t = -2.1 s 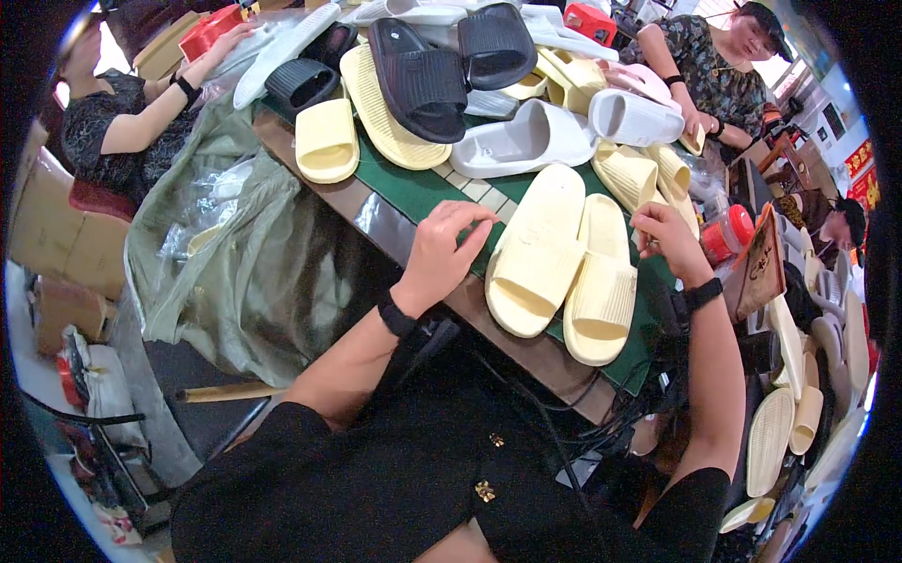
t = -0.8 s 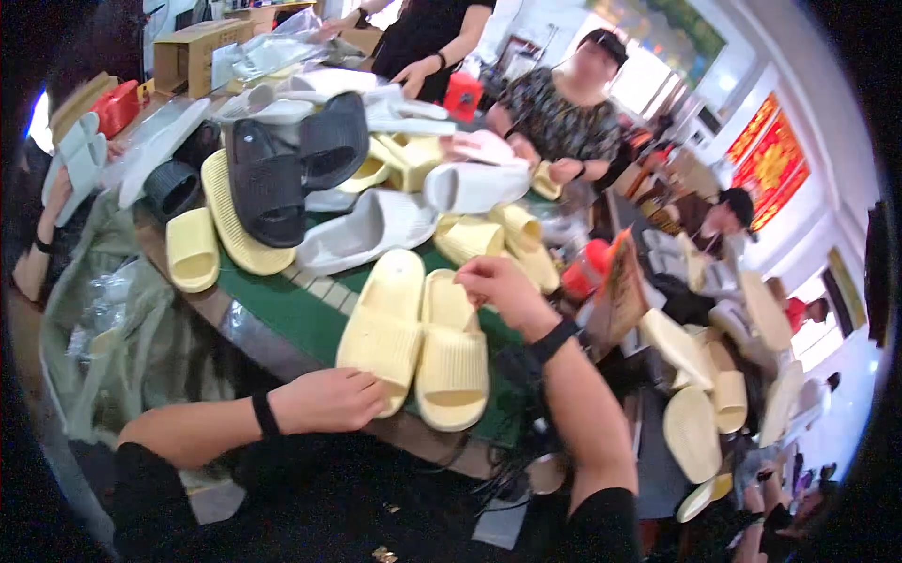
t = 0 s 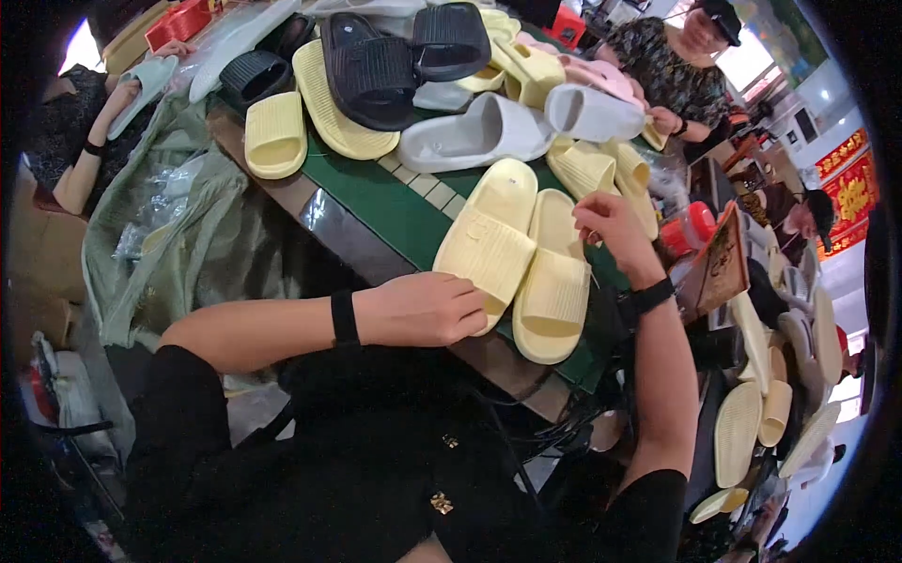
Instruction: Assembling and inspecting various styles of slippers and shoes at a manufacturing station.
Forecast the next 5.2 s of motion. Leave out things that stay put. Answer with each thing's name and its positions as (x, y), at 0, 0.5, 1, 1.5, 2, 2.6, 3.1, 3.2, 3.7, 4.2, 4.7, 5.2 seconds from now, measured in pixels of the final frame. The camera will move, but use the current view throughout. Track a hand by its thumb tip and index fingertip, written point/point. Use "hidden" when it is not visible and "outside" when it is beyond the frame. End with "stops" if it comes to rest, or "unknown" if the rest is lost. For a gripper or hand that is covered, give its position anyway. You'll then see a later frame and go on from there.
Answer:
thin plastic loop fastener: hidden (579, 222) (583, 210) (584, 218) (584, 226) (585, 217) hidden hidden hidden hidden (503, 270) (506, 274)
left hand: (458, 325)/(462, 316) (504, 329)/(510, 318) (508, 347)/(514, 337) (502, 349)/(507, 337) (500, 332)/(504, 320) unknown
right hand: (576, 211)/(575, 214) (584, 201)/(581, 203) (584, 192)/(585, 186) (583, 203)/(583, 204) (585, 202)/(586, 208) (590, 197)/(591, 202) (554, 255)/(552, 256) (552, 259)/(550, 259) (554, 258)/(552, 257) (576, 244)/(567, 227) (514, 284)/(513, 284) (513, 293)/(516, 283)

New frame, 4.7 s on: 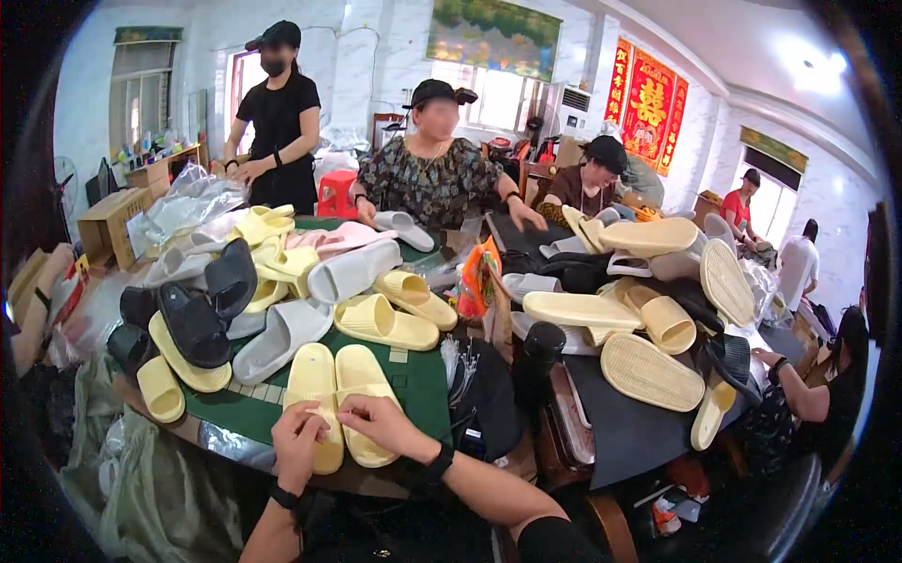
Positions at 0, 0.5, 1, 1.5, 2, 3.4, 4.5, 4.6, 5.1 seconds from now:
left hand: (317, 418)/(319, 409) (323, 423)/(324, 418) (332, 424)/(333, 415) (334, 421)/(336, 416) (333, 420)/(336, 412) (330, 423)/(337, 421) (329, 427)/(332, 428) (323, 425)/(327, 428) (319, 425)/(322, 427)

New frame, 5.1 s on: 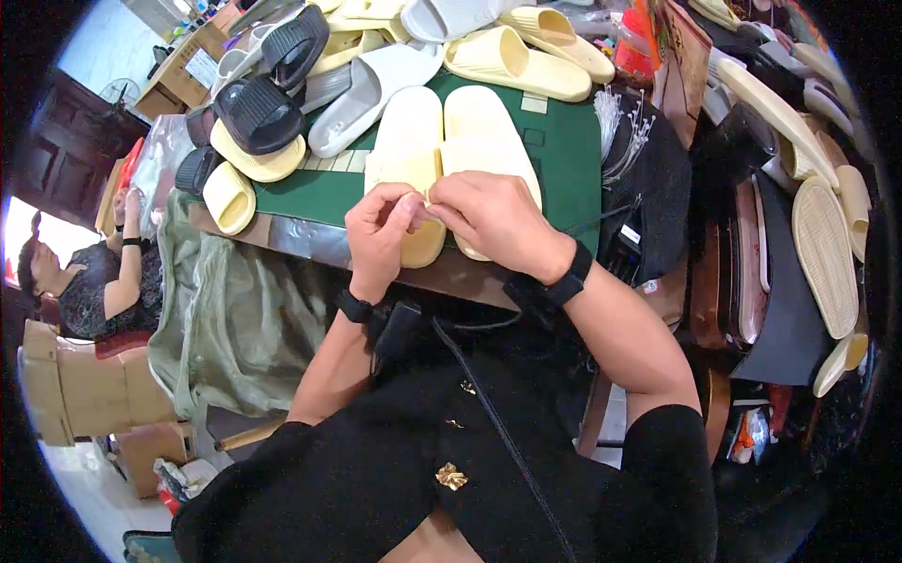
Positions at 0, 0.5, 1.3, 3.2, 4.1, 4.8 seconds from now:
thin plastic loop fastener: hidden hidden hidden (464, 124) (449, 98) (436, 93)
left hand: (410, 197)/(416, 199) (411, 203)/(417, 203) (412, 195)/(419, 192) (630, 257)/(630, 221) (626, 329)/(634, 287) (624, 329)/(640, 262)
right hand: (435, 211)/(447, 205) (434, 215)/(442, 206) (444, 213)/(446, 202) (527, 136)/(543, 138) (495, 106)/(517, 107) (488, 90)/(509, 85)

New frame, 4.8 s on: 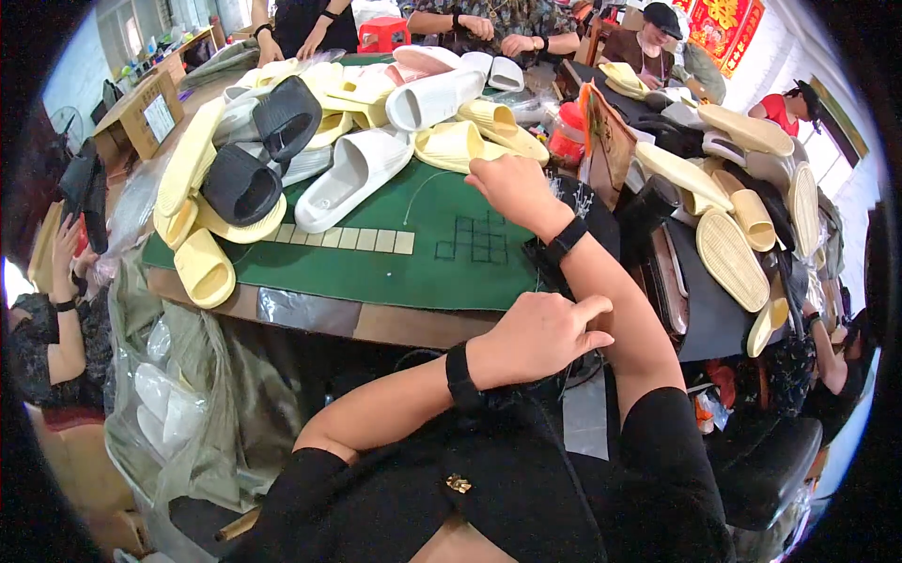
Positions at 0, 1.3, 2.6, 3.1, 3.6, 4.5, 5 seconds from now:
pale yellow slide slipper: hidden hidden hidden (830, 101) (573, 153) (410, 251) (421, 250)
pale yellow slide slipper: hidden hidden hidden hidden outside (506, 209) (483, 239)
thin plastic loop fastener: (426, 183) (494, 199) hidden hidden hidden (456, 192) hidden
left hand: (601, 343)/(603, 298) (498, 287)/(513, 278) (400, 276)/(404, 271) (404, 273)/(406, 270) (401, 270)/(405, 266) (357, 249)/(341, 225) (393, 242)/(390, 212)
right hand: (470, 183)/(485, 179) (580, 199)/(579, 203) (796, 149)/(797, 140) unknown

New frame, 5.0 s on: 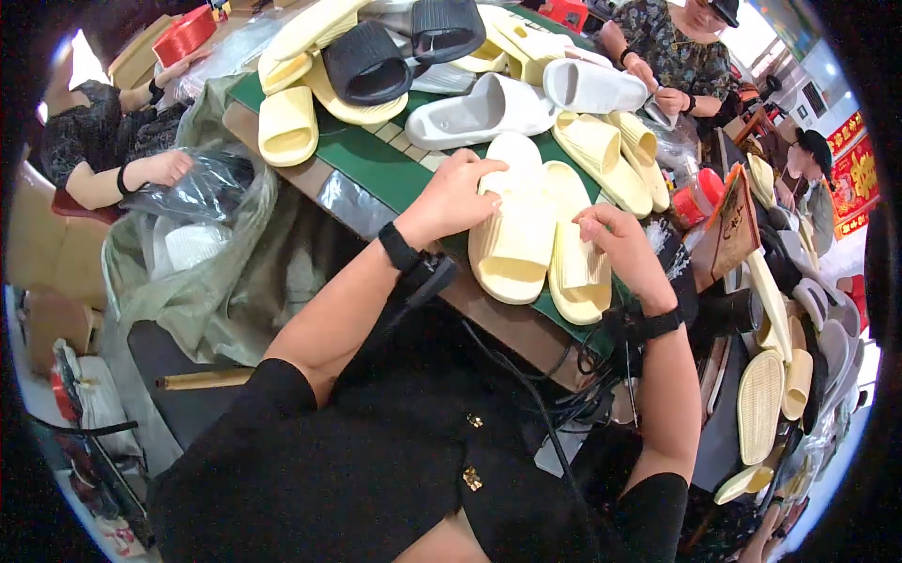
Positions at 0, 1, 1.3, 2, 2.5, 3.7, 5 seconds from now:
thin plastic loop fastener: hidden hidden hidden (589, 121) (574, 110) (612, 201) (608, 218)
left hand: (489, 198)/(502, 169) (536, 256)/(552, 225) (574, 186)/(575, 150) (530, 112)/(543, 130) (488, 142)/(498, 135) (458, 183)/(463, 179) (452, 188)/(456, 184)
right hand: (584, 223)/(584, 234) (724, 127)/(722, 127) (666, 128)/(663, 125) (629, 148)/(628, 146) (649, 121)/(648, 122) (643, 122)/(641, 123) (609, 175)/(611, 178)

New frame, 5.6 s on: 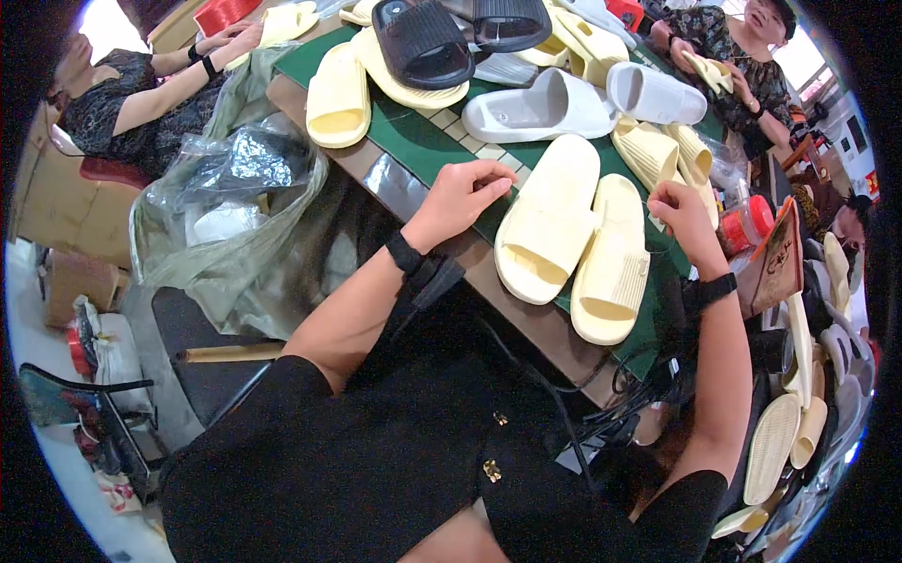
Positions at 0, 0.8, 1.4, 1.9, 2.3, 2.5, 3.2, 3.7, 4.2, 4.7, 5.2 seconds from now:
thin plastic loop fastener: (641, 225) (601, 228) hidden hidden hidden hidden (546, 316) (564, 316) (582, 284) (600, 245) (583, 243)
left hand: (507, 183)/(509, 181) (515, 280)/(529, 270) (518, 264)/(532, 263) (521, 263)/(530, 260) (531, 267)/(536, 259) (549, 270)/(545, 263) (499, 252)/(501, 245) (594, 298)/(599, 292) (589, 328)/(592, 320) (591, 242)/(593, 238) (566, 231)/(579, 234)
right hand: (651, 205)/(653, 207) (616, 209)/(620, 213) (617, 219)/(618, 222) (614, 225)/(615, 229) (611, 226)/(612, 228) (610, 229)/(610, 229) (610, 232)/(612, 234) (605, 227)/(605, 230) (605, 229)/(605, 230) (615, 250)/(609, 242) (599, 259)/(598, 254)

